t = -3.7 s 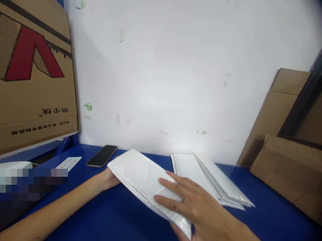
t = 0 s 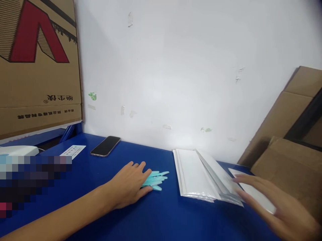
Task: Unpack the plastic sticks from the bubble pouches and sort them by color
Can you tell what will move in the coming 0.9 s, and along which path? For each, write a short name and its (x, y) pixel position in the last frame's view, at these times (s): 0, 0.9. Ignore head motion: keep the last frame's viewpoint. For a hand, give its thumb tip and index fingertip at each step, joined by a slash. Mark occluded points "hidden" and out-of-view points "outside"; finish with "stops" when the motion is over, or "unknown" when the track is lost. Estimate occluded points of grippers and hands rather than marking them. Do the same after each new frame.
left hand: (152, 187)/(150, 175) (161, 202)/(158, 175)
right hand: (238, 193)/(233, 182) (198, 185)/(190, 167)

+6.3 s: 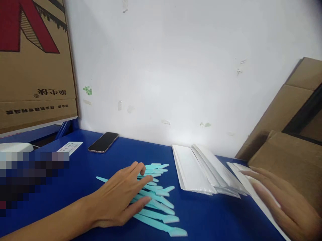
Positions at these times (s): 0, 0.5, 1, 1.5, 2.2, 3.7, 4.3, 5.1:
white bubble pouch: (262, 197) (294, 206) stops
white bubble pouch: (192, 169) (192, 169) (192, 169) (192, 169) (192, 169) (162, 153) (149, 160) (156, 165)
bunch of turquoise plastic sticks: (151, 197) (145, 195) (143, 192) (148, 183) (144, 182) stops
left hand: (149, 197)/(154, 182) (132, 165)/(128, 154) (139, 173)/(143, 158) (151, 207)/(152, 170) (147, 185)/(152, 164) (146, 169)/(151, 163) (126, 148)/(139, 142) (140, 157)/(142, 163)
right hand: (256, 188)/(242, 174) (155, 240)/(150, 190) (148, 220)/(146, 184) (147, 197)/(152, 172) (206, 153)/(212, 147) (187, 181)/(167, 175) (171, 195)/(154, 195) (183, 191)/(174, 159)

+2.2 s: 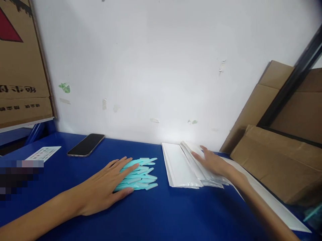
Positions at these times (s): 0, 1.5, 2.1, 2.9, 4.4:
white bubble pouch: (180, 165) (148, 153) (134, 161) (142, 166) (148, 161)
left hand: (133, 188)/(139, 165) (131, 171)/(138, 164) (108, 151)/(123, 143) (124, 159)/(127, 165) (117, 154)/(130, 160)
right hand: (192, 149)/(198, 143) (174, 179)/(153, 175) (159, 195)/(140, 198) (170, 189)/(161, 158) (172, 159)/(163, 149)

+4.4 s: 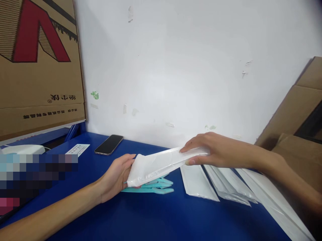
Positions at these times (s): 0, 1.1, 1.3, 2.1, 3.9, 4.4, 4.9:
white bubble pouch: (166, 164) (175, 159) (183, 163) (186, 162) (205, 149) (234, 169) (288, 206)
bunch of turquoise plastic sticks: (150, 185) (150, 185) (149, 184) (148, 182) (148, 179) (150, 178) (151, 178)
left hand: (137, 154)/(147, 161) (139, 172)/(148, 165) (136, 172)/(138, 174) (137, 170)/(134, 174) (140, 173)/(142, 166) (149, 187)/(153, 165) (151, 194)/(155, 167)
right hand: (191, 164)/(181, 153) (201, 157)/(191, 150) (209, 162)/(197, 154) (210, 159)/(198, 155) (236, 140)/(229, 143) unknown

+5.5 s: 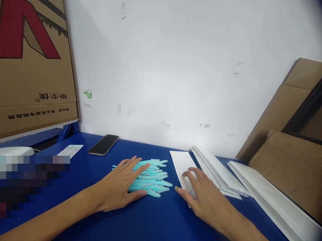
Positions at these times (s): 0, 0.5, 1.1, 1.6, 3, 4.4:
white bubble pouch: (186, 174) (185, 175) (159, 177) (157, 177) (166, 168) (171, 162)
left hand: (147, 192)/(149, 165) (147, 188)/(150, 164) (139, 168)/(145, 170) (138, 160)/(137, 171) (140, 160)/(138, 160) (141, 168)/(145, 159)
right hand: (179, 188)/(181, 176) (188, 183)/(181, 166) (185, 208)/(165, 188) (183, 211)/(163, 188) (195, 184)/(175, 158) (192, 173)/(178, 150)

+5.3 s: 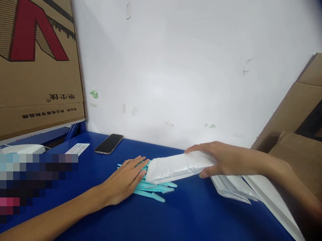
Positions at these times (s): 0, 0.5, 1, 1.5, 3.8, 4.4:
white bubble pouch: (181, 167) (195, 164) (215, 172) hidden (272, 193) (272, 193)
bunch of turquoise plastic sticks: (147, 184) (148, 179) (150, 178) (152, 177) (156, 177) (151, 175)
left hand: (144, 172)/(150, 161) (148, 177)/(150, 160) (147, 178)/(151, 160) (148, 177)/(153, 161) (152, 199)/(150, 158) (150, 194)/(149, 161)
right hand: (201, 174)/(187, 152) (219, 167)/(202, 150) (241, 178)/(219, 157) unknown

